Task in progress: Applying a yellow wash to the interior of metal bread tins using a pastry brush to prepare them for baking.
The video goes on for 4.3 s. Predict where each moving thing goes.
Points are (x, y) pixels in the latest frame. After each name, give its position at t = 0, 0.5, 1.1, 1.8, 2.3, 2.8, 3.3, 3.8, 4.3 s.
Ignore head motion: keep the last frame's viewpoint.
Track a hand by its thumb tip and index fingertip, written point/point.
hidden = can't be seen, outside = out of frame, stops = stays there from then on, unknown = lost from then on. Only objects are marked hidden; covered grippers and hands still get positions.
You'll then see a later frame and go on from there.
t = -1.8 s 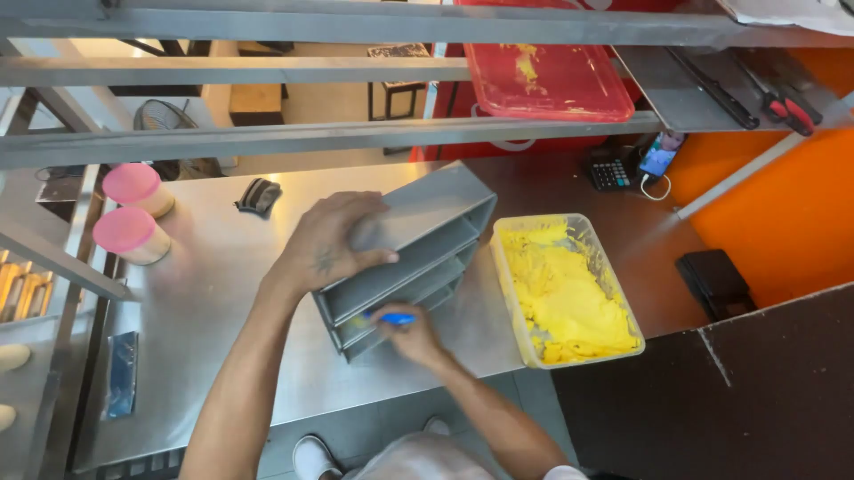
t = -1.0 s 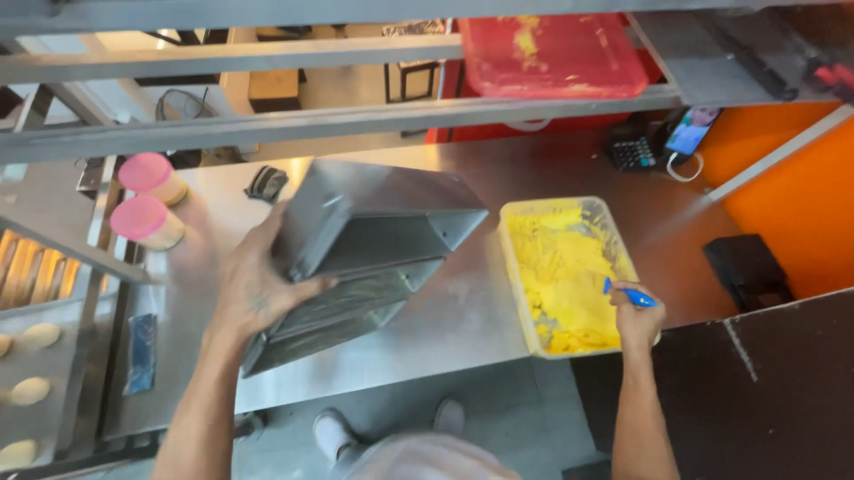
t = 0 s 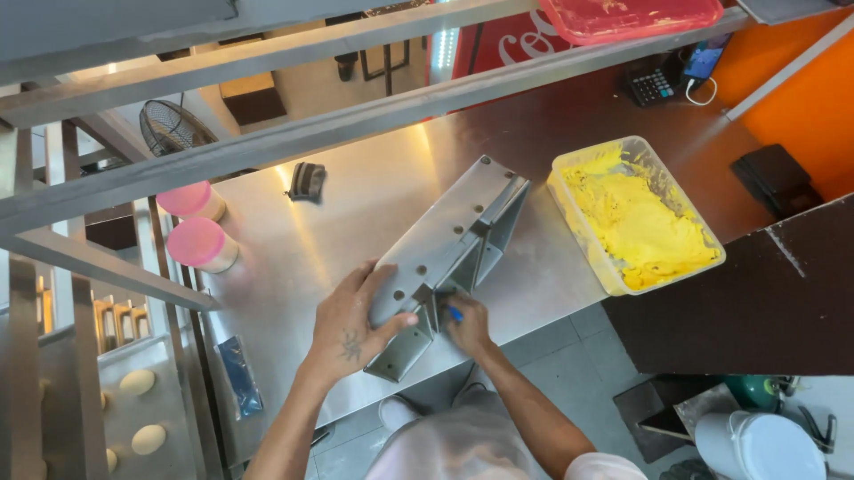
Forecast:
metal triple bread tin: (440, 264) (438, 265) (412, 257) (393, 253) (398, 256) (414, 270) (429, 252) (424, 236) (454, 231)
blue-handled pastry brush: (454, 313) (456, 310) (473, 315) (458, 290) (704, 327) (704, 213) (453, 268) (617, 214) (757, 222)
left hand: (417, 317)/(392, 266) (414, 307)/(388, 266) (382, 292)/(360, 237) (357, 247)/(345, 206) (362, 203)/(349, 208) (427, 179)/(407, 175) (346, 348)/(338, 353) (336, 260)/(343, 268) (412, 311)/(396, 311)
right hand: (448, 309)/(442, 304) (447, 314)/(441, 306) (468, 323)/(458, 318) (454, 302)/(448, 302) (679, 328)/(688, 321) (686, 215)/(689, 208) (456, 282)/(449, 274) (619, 219)/(619, 214) (740, 221)/(747, 215)

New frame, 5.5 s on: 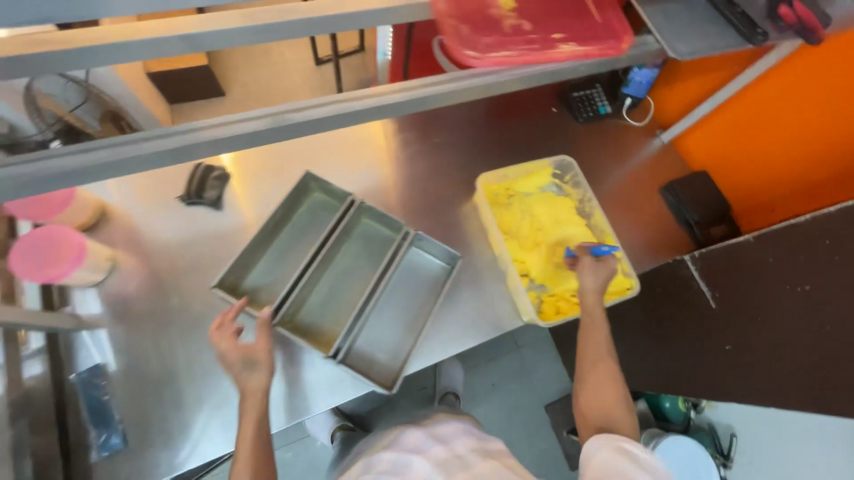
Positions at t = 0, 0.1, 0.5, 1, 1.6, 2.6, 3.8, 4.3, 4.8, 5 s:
metal triple bread tin: (342, 277) (332, 289) (326, 285) (339, 280) (334, 283) (343, 273) (330, 283) (327, 279) (339, 277) (346, 279)
blue-handled pastry brush: (587, 251) (583, 261) (392, 358) (414, 293) (419, 282) (571, 240) (413, 295) (427, 270) (389, 337) (524, 251)
left hand: (271, 314)/(249, 304) (277, 293)/(250, 280) (335, 310)/(306, 278) (355, 320)/(333, 288) (352, 321)/(331, 292) (358, 314)/(338, 291) (349, 320)/(333, 297) (349, 320)/(332, 299) (357, 317)/(335, 296) (360, 312)/(330, 292)
right hand: (581, 249)/(578, 254) (572, 255)/(577, 255) (392, 360)/(390, 349) (413, 305)/(405, 296) (415, 288)/(406, 280) (554, 240)/(553, 241) (414, 297)/(408, 287) (414, 291)/(404, 282) (396, 340)/(386, 334) (516, 263)/(515, 256)

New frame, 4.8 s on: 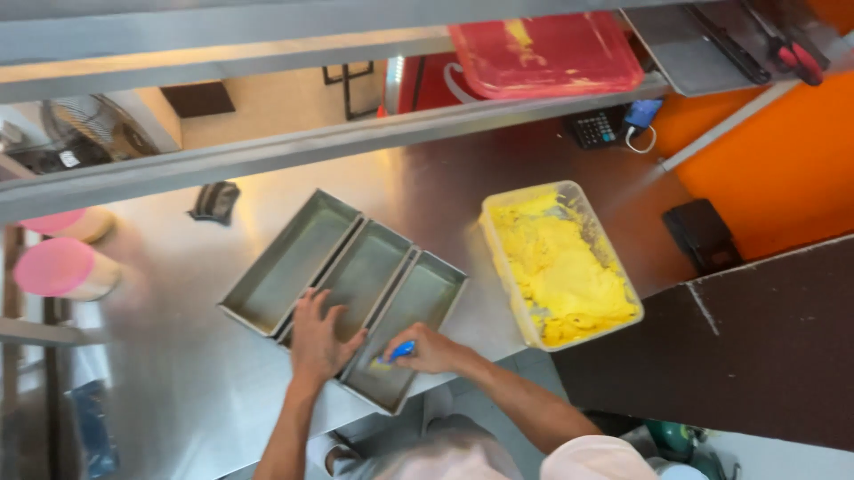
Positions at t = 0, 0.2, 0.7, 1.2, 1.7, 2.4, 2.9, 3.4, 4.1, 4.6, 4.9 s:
blue-handled pastry brush: (395, 355) (531, 271) (511, 290) (379, 370) (386, 355) (389, 354) (386, 374) (419, 315) (424, 287) (432, 290) (431, 314)
left hand: (364, 334)/(342, 313) (367, 329)/(337, 308) (370, 333)/(341, 313) (365, 337)/(337, 315) (368, 333)/(337, 311) (360, 333)/(332, 315) (361, 333)/(332, 314) (366, 332)/(336, 313) (356, 334)/(332, 316) (340, 320)/(330, 315) (342, 316)/(329, 311)
right hand: (402, 358)/(392, 352) (522, 283)/(522, 276) (512, 299)/(513, 289) (378, 383)/(369, 376) (386, 371)/(383, 366) (378, 370)/(375, 366) (390, 375)/(383, 368) (419, 322)/(415, 316) (417, 300)/(410, 293) (436, 306)/(429, 297) (431, 324)/(426, 319)

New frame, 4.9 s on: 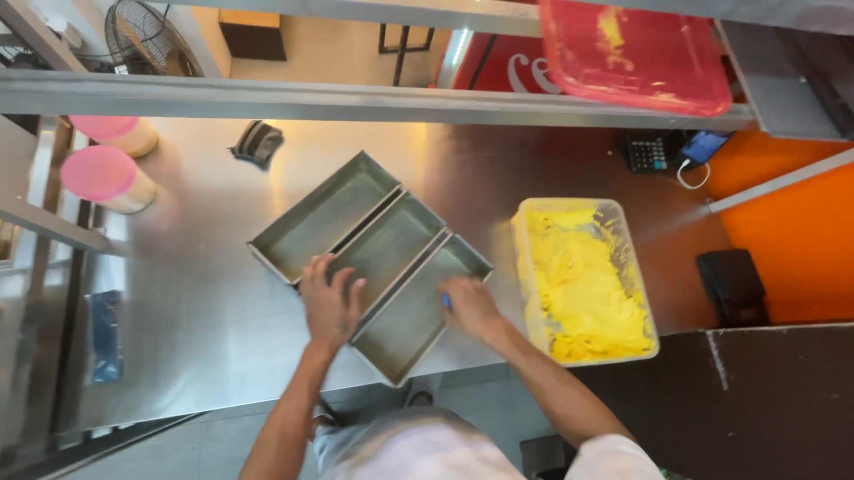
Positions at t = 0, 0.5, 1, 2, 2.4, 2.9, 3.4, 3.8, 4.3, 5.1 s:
metal triple bread tin: (376, 264) (365, 258) (369, 249) (422, 289) (429, 288) (426, 293) (432, 308) (434, 301) (441, 307) (404, 300)
blue-handled pastry brush: (446, 300) (620, 265) (629, 286) (429, 367) (470, 333) (471, 330) (405, 363) (642, 326) (413, 385) (435, 358)
left hand: (361, 282)/(350, 274) (274, 258)/(270, 270) (279, 244)/(254, 254) (356, 320)/(325, 264) (364, 336)/(331, 284) (361, 335)/(333, 277) (366, 343)/(332, 285) (370, 343)/(335, 284) (373, 346)/(338, 289) (358, 337)/(319, 274)
right hand: (443, 310)/(440, 305) (598, 269)/(598, 263) (625, 289)/(623, 283) (431, 376)/(424, 364) (462, 355)/(460, 342) (466, 342)/(461, 326) (393, 370)/(397, 363) (621, 323)/(623, 316) (410, 387)/(408, 381) (435, 364)/(431, 355)

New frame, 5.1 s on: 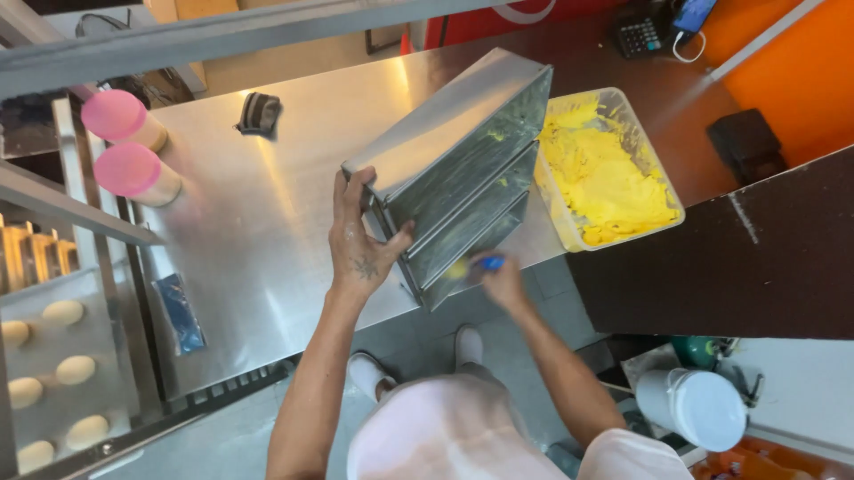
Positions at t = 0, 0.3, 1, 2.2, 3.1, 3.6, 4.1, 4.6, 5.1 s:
metal triple bread tin: (451, 177) (462, 177) (468, 180) (435, 178) (438, 178) (438, 173) (472, 171) (447, 232) (426, 200)
blue-handled pastry brush: (478, 265) (517, 225) (495, 246) (460, 279) (478, 272) (474, 261) (645, 194) (664, 179) (423, 312)
left hand: (415, 224)/(372, 165) (417, 226)/(376, 171) (416, 225)/(377, 168) (404, 230)/(365, 175) (408, 231)/(368, 178) (403, 224)/(360, 169) (432, 221)/(389, 177) (515, 155)/(499, 104) (415, 272)/(407, 201)
right hand: (479, 271)/(473, 263) (514, 235)/(509, 229) (496, 251)/(483, 238) (459, 279)/(449, 266) (475, 277)/(472, 269) (470, 264)/(463, 252) (627, 201)/(625, 196) (651, 180)/(653, 173) (419, 319)/(416, 315)

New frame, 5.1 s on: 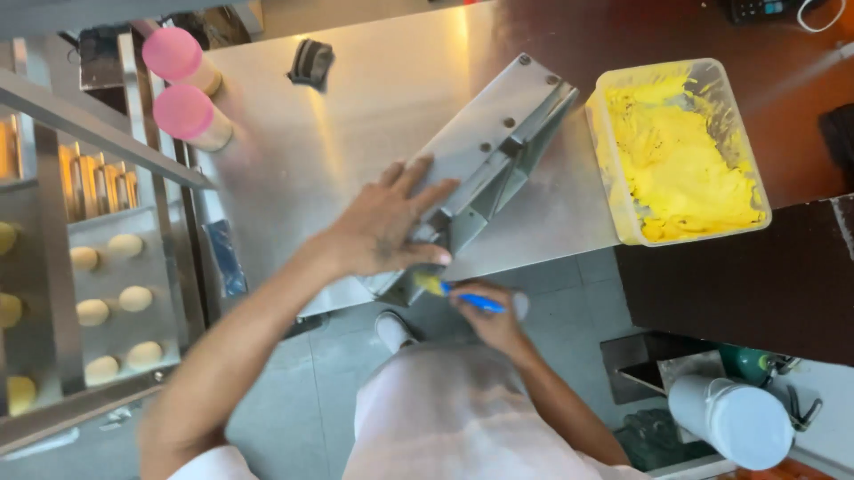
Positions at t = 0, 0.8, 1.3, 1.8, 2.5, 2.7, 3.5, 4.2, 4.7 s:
metal triple bread tin: (474, 180) (469, 165) (475, 163) (463, 163) (475, 166) (469, 171) (472, 176) (539, 142) (530, 141)
blue-handled pastry brush: (458, 293) (439, 282) (460, 275) (452, 270) (447, 269) (443, 291) (447, 280) (738, 157) (740, 201)
left hand: (453, 257)/(452, 179) (458, 228)/(462, 170) (452, 210)/(458, 149) (445, 205)/(448, 146) (458, 213)/(458, 156) (427, 217)/(412, 164) (429, 281)/(357, 235) (596, 105)/(539, 25) (514, 156)/(503, 89)
right hand: (453, 300)/(451, 295) (430, 279)/(425, 271) (454, 276)/(444, 270) (451, 278)/(444, 273) (433, 273)/(426, 268) (437, 289)/(430, 284) (451, 285)/(446, 281) (723, 161)/(726, 155) (704, 191)/(721, 179)

